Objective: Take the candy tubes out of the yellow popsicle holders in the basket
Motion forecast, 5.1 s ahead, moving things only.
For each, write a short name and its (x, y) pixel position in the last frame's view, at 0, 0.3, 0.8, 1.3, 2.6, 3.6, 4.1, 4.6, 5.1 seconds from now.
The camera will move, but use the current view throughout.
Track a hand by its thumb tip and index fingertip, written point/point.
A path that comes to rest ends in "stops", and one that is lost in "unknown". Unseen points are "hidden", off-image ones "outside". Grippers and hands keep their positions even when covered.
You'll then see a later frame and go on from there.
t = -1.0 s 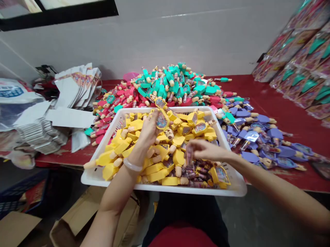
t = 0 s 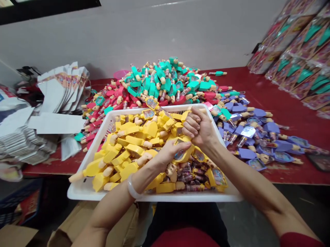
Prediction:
yellow popsicle holder: (183, 150) (183, 153) (178, 144) (186, 159) (182, 152) (173, 132) (169, 124) hidden hidden
clear candy tube: (190, 134) (192, 138) (185, 134) (194, 144) (194, 140) (191, 135) (185, 115) hidden hidden
yellow popsicle holder with candy tube: (152, 103) (152, 103) (152, 103) (152, 103) (152, 103) (152, 103) (152, 103) (156, 108) (122, 107)
left hand: (192, 143)/(187, 152) (191, 141)/(188, 154) (188, 145)/(177, 144) (193, 150)/(187, 154) (190, 143)/(189, 154) unknown
right hand: (190, 106)/(201, 122) (193, 106)/(203, 123) (190, 108)/(194, 124) (195, 105)/(203, 123) (193, 108)/(203, 123) (196, 108)/(206, 124) (202, 104)/(196, 111) (199, 108)/(195, 110) (191, 113)/(190, 111)

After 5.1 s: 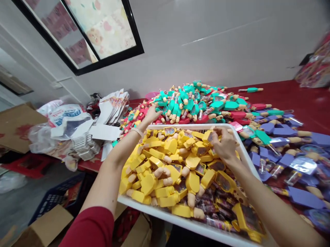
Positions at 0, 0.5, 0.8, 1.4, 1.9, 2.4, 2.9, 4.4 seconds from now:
yellow popsicle holder with candy tube: (149, 122) (126, 120) stops
yellow popsicle holder: hidden hidden hidden (195, 169) (189, 167) (195, 188) (185, 200) (183, 228)
clear candy tube: hidden hidden hidden (216, 193) (212, 188) (215, 214) (206, 219) outside
left hand: (161, 112)/(159, 107) (196, 173)/(198, 166) (191, 187)/(199, 191) (202, 172)/(203, 168) (191, 156)/(190, 155) (191, 173)/(188, 170) (179, 186)/(180, 185) (174, 206)/(180, 206)
right hand: (214, 133)/(213, 131) (208, 143)/(204, 142) (211, 210)/(209, 210) (214, 198)/(212, 191) (216, 193)/(220, 187) (208, 213)/(208, 197) (198, 221)/(196, 204) (198, 245)/outside

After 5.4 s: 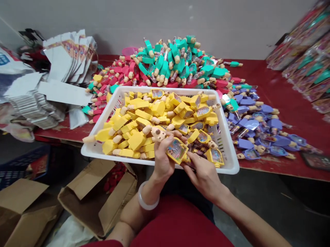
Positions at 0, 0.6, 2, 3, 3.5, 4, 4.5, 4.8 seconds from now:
clear candy tube: (191, 165) (189, 175) hidden hidden hidden hidden hidden hidden
yellow popsicle holder: hidden hidden hidden (159, 110) (175, 103) (170, 106) (171, 102) (128, 57)
clear candy tube: hidden hidden hidden (175, 119) (184, 115) (181, 115) (183, 114) hidden
left hand: (173, 135)/(173, 137) (174, 136)/(170, 144) (201, 130)/(206, 123) (151, 91)/(153, 100) (171, 84)/(170, 93) (165, 89)/(164, 96) (167, 83)/(167, 92) (136, 64)/(137, 69)
right hand: (185, 161)/(185, 153) (186, 161)/(179, 179) (233, 137)/(228, 134) (169, 121)/(168, 115) (177, 114)/(180, 112) (177, 111)/(176, 118) (182, 104)/(178, 118) (182, 141)/(189, 142)

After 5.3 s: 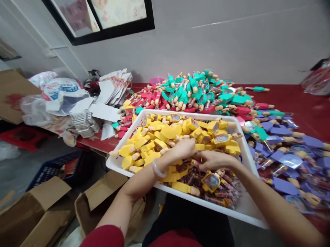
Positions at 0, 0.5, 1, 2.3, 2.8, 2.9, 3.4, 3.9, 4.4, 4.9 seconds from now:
yellow popsicle holder: hidden (198, 139) (197, 144) (202, 177) (159, 106) (157, 110) hidden hidden hidden hidden
clear candy tube: (199, 163) (212, 137) (210, 144) (221, 187) hidden hidden hidden hidden hidden hidden
yellow popsicle holder: (211, 181) (211, 181) (211, 181) (211, 181) (211, 181) (211, 181) (214, 176) (200, 141) (192, 137) (196, 140)
clear candy tube: hidden hidden hidden hidden hidden hidden (234, 177) (212, 154) (201, 148) (205, 152)
left hand: (196, 149)/(195, 143) (204, 142)/(197, 140) (204, 143)/(197, 147) (191, 168)/(202, 167) (197, 144)/(202, 133) (207, 167)/(218, 162) (223, 178)/(221, 173) (193, 120)/(190, 125) (184, 118)/(179, 120) (191, 121)/(186, 121)
right hand: (203, 169)/(201, 166) (212, 138)/(209, 136) (208, 145)/(208, 143) (213, 192)/(218, 191) (229, 182)/(227, 183) (226, 182)/(222, 181) (232, 182)/(232, 175) (202, 153)/(207, 157) (190, 147)/(194, 152) (191, 155)/(203, 163)

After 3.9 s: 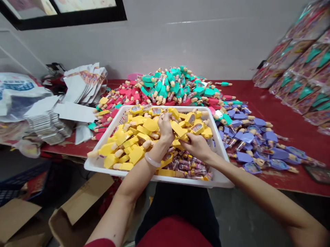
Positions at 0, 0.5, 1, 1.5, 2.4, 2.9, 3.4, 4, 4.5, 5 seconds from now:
yellow popsicle holder: (178, 130) (172, 128) (176, 130) (171, 125) (172, 130) (183, 122) (140, 92) (127, 93) stops
clear candy tube: (189, 140) (180, 136) (182, 138) (179, 133) (177, 136) (192, 127) hidden hidden hidden hidden
yellow popsicle holder: hidden hidden hidden hidden hidden hidden hidden (187, 144) (196, 158) (197, 166)
clear candy tube: hidden hidden hidden hidden hidden hidden hidden (202, 151) (210, 161) (210, 168)
left hand: (170, 111)/(168, 116) (162, 110)/(158, 112) (168, 112)/(164, 112) (157, 110)/(154, 114) (160, 108)/(158, 113) (174, 110)/(169, 116) (188, 121)/(183, 118) (189, 144)/(188, 146) (199, 162)/(193, 158) (204, 167)/(201, 167)
right hand: (181, 141)/(186, 144) (170, 137)/(174, 140) (171, 143)/(182, 148) (175, 135)/(177, 135) (169, 140)/(180, 147) (180, 135)/(185, 133) (195, 166)/(198, 168) (204, 154)/(202, 149) (208, 160)/(206, 159) (207, 164)/(206, 164)

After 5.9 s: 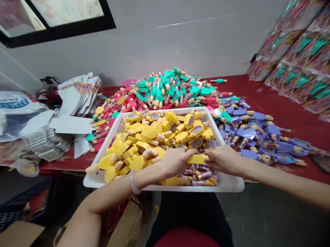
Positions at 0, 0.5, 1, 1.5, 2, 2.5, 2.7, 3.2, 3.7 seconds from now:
yellow popsicle holder: hidden hidden hidden (175, 119) (193, 153) (194, 165) stops
clear candy tube: hidden hidden hidden (202, 154) (206, 153) (209, 163) (207, 166) (212, 164) (212, 166)
left hand: (193, 162)/(196, 153) (136, 116)/(139, 109) (145, 91)/(141, 85) (172, 124)/(166, 125) (192, 159)/(188, 152) (196, 162)/(191, 172) (196, 170)/(190, 167) (189, 167)/(190, 160) (199, 166)/(188, 174)
right hand: (205, 158)/(207, 158) (213, 174)/(210, 177) (203, 169)/(197, 166) (198, 159)/(196, 153) (204, 157)/(200, 152) (201, 157)/(204, 161) (207, 167)/(204, 165) (208, 166)/(210, 166) (211, 166)/(210, 167)

